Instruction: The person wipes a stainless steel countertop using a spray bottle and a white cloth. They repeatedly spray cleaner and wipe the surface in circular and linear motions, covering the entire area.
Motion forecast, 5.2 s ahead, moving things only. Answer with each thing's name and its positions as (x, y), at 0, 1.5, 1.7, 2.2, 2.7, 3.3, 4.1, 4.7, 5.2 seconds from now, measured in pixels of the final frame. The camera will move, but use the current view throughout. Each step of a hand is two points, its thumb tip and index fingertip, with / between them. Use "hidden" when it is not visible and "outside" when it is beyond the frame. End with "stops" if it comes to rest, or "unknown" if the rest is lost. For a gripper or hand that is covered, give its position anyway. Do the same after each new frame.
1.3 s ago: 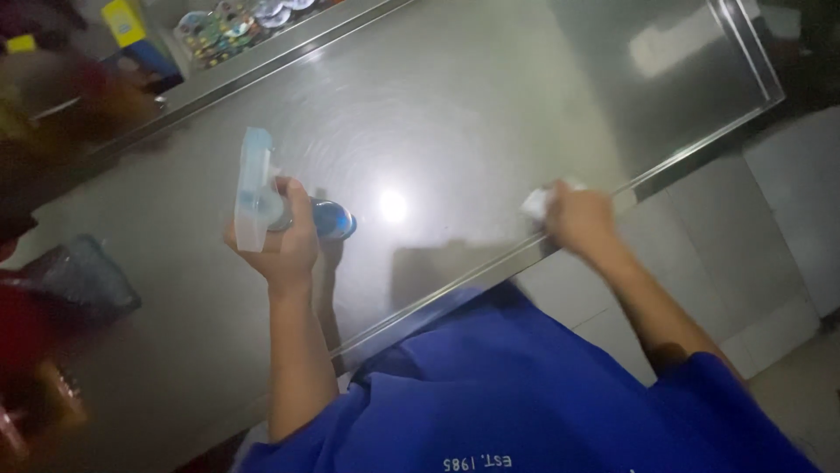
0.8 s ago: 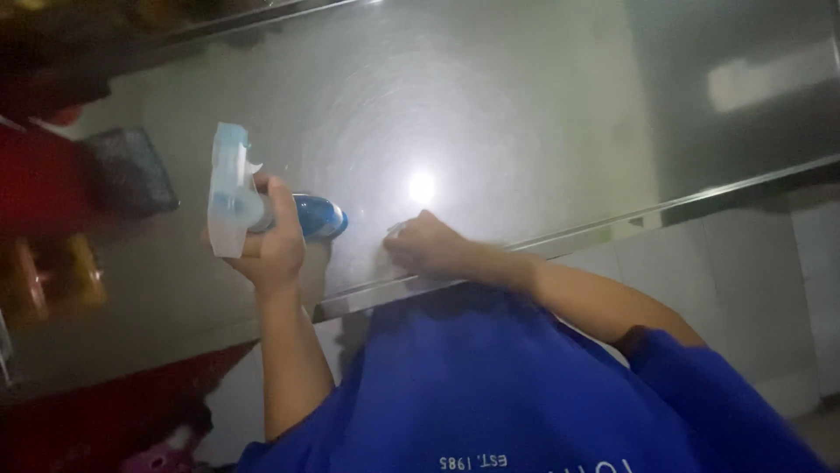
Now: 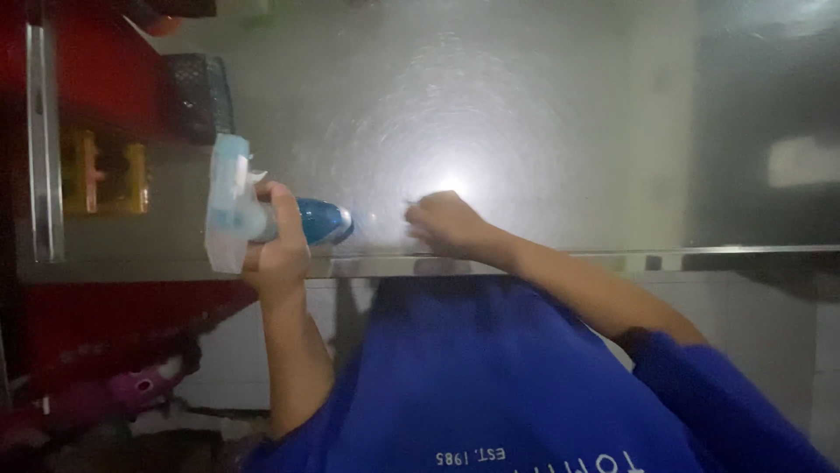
spray bottle with blue cleaner: (273, 217) (516, 173) (532, 171) (537, 165) (486, 141) (483, 136) (507, 120) (520, 105) (530, 105)
small white cloth: (411, 208) (761, 149) (768, 148) (772, 146) (571, 146) (687, 98) (773, 81) (715, 41) (691, 14)
left hand: (277, 183)/(258, 185) (543, 156)/(542, 128) (559, 156)/(560, 140) (559, 154)/(566, 124) (510, 115)/(491, 91) (508, 108)/(489, 89) (525, 102)/(518, 80) (534, 85)/(532, 60) (544, 90)/(539, 55)
right hand: (412, 230)/(413, 218) (766, 155)/(776, 154) (773, 154)/(782, 155) (777, 150)/(790, 150) (565, 153)/(568, 156) (691, 105)/(696, 105) (770, 81)/(779, 83) (724, 41)/(727, 42) (693, 21)/(697, 14)

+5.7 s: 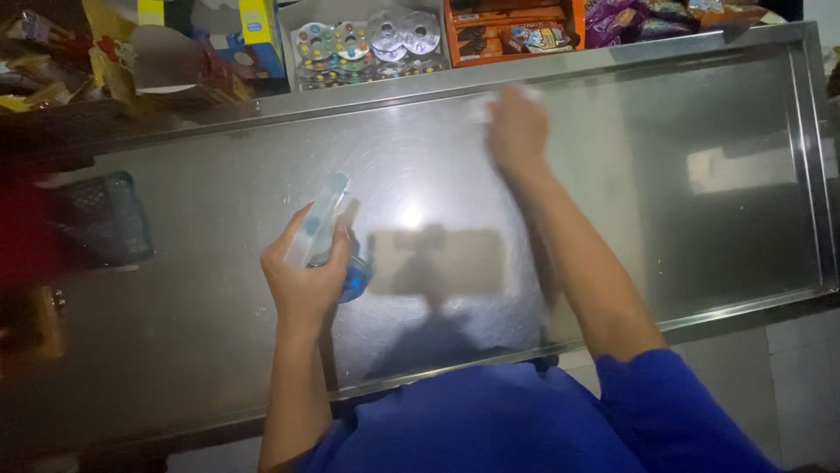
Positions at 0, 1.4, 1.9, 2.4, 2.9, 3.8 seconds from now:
spray bottle with blue cleaner: (332, 247) (313, 266) (291, 270) (291, 267) (281, 266) (287, 273)
small white cloth: (499, 102) (565, 66) (510, 84) (537, 75) (546, 73) (529, 94)
left hand: (339, 229)/(320, 203) (320, 246)/(302, 219) (296, 250)/(276, 225) (299, 252)/(278, 219) (292, 246)/(272, 216) (294, 257)/(277, 229)
right hand: (496, 109)/(504, 105) (559, 77)/(565, 79) (516, 92)/(521, 95) (528, 87)/(541, 83) (534, 84)/(550, 79) (517, 108)/(523, 109)

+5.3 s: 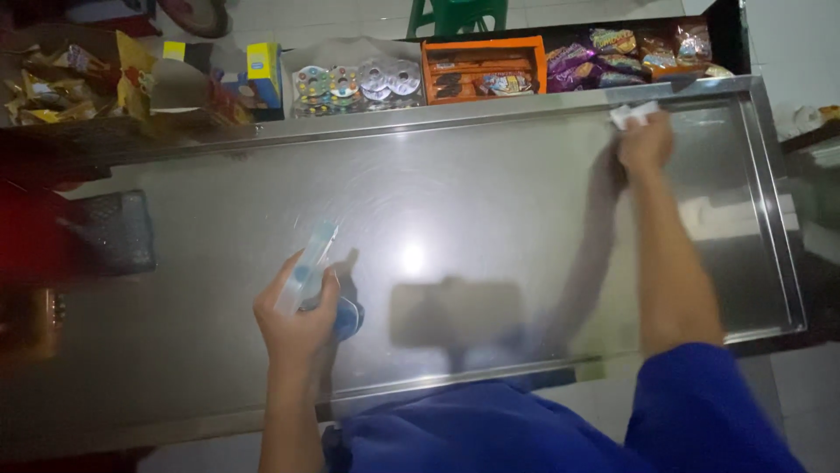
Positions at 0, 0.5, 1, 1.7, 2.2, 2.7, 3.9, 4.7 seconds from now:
spray bottle with blue cleaner: (322, 289) (301, 287) (210, 306) (181, 319) (173, 323) (175, 324) (196, 323) (255, 309)
small white cloth: (633, 116) (555, 116) (449, 121) (540, 154) (315, 189) (374, 208) (411, 276) (415, 261)
left hand: (329, 274)/(317, 256) (314, 271)/(302, 252) (223, 291)/(209, 270) (200, 302)/(187, 280) (185, 304)/(182, 287) (185, 306)/(180, 289) (211, 303)/(211, 285) (274, 295)/(272, 272)
right hand: (633, 119)/(647, 115) (549, 115)/(563, 120) (433, 135)/(431, 137) (531, 161)/(528, 157) (305, 205)/(309, 198) (369, 225)/(365, 221) (407, 297)/(396, 285) (420, 282)/(402, 268)

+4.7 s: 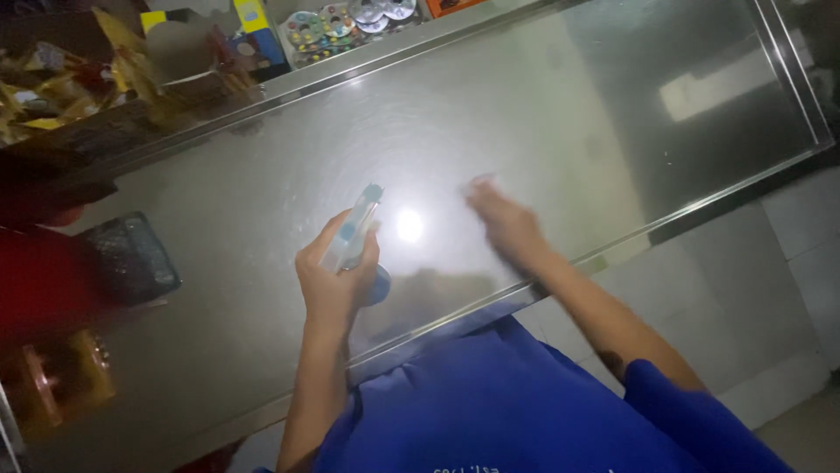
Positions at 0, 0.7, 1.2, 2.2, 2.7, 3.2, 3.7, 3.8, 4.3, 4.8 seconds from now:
spray bottle with blue cleaner: (358, 252) (436, 231) (486, 210) (365, 262) (274, 300) (261, 305) (275, 304) (278, 299) (281, 293) (264, 279)
small white cloth: (478, 187) (488, 143) (714, 57) (432, 130) (351, 203) (414, 219) (489, 219) (520, 198) (523, 195) (525, 188)
left hand: (375, 233)/(363, 213) (464, 207)/(453, 187) (530, 184)/(518, 163) (378, 238)/(359, 225) (275, 284)/(253, 272) (260, 295)/(241, 278) (276, 300)/(258, 278) (273, 294)/(265, 277) (277, 286)/(273, 291) (259, 276)/(243, 261)
right hand: (487, 206)/(466, 196) (498, 164)/(480, 150) (703, 64)/(696, 56) (431, 149)/(419, 139) (358, 225)/(345, 222) (416, 235)/(402, 228) (507, 234)/(487, 237) (528, 218)/(514, 208) (525, 213)/(515, 206) (523, 210)/(520, 192)

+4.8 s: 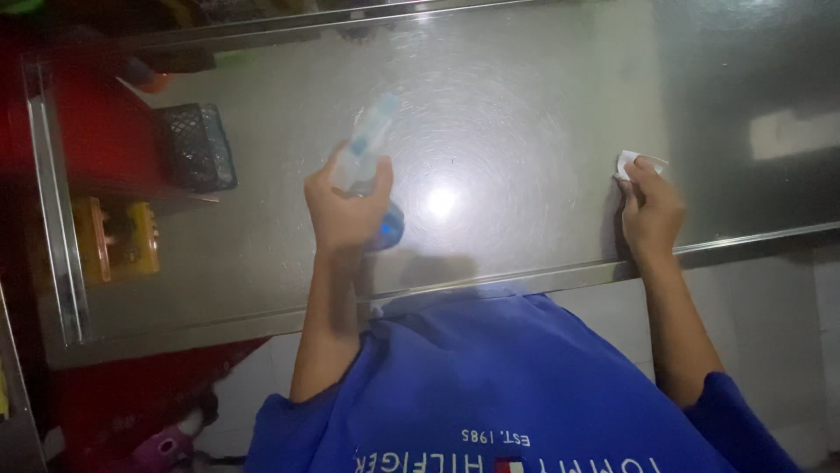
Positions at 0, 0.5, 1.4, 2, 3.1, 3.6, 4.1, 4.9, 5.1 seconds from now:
spray bottle with blue cleaner: (370, 177) (306, 80) (305, 66) stops
small white cloth: (638, 164) (637, 155) (599, 77) (644, 69) (527, 144) (521, 119) (513, 80) (466, 92) (434, 113)
left hand: (385, 165)/(373, 145) (322, 44)/(254, 14) (384, 130)/(380, 108) (385, 135)/(375, 101) (383, 127)/(371, 97) (381, 124)/(368, 93) (385, 127)/(372, 98) stops
right hand: (627, 187)/(632, 167) (625, 178)/(627, 160) (594, 90)/(587, 90) (641, 87)/(629, 76) (529, 129)/(528, 137) (513, 139)/(523, 141) (488, 94)/(495, 106) (451, 106)/(453, 111) (432, 131)/(430, 132)

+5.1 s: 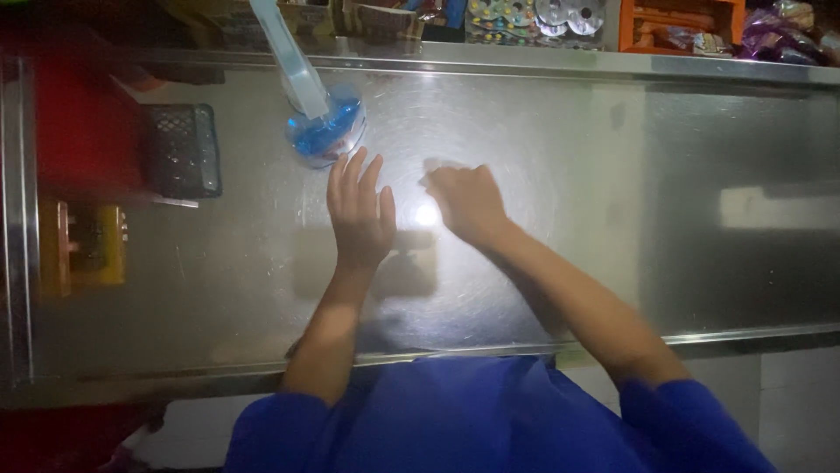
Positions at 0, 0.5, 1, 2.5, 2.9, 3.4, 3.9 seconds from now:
small white cloth: (438, 168) (537, 85) (511, 79) (521, 110) (593, 125) (687, 144) hidden
right hand: (435, 185)/(432, 185) (525, 101)/(531, 109) (509, 90)/(511, 93) (518, 122)/(515, 132) (531, 108)/(531, 116) (671, 154)/(676, 157) (520, 218)/(512, 223)

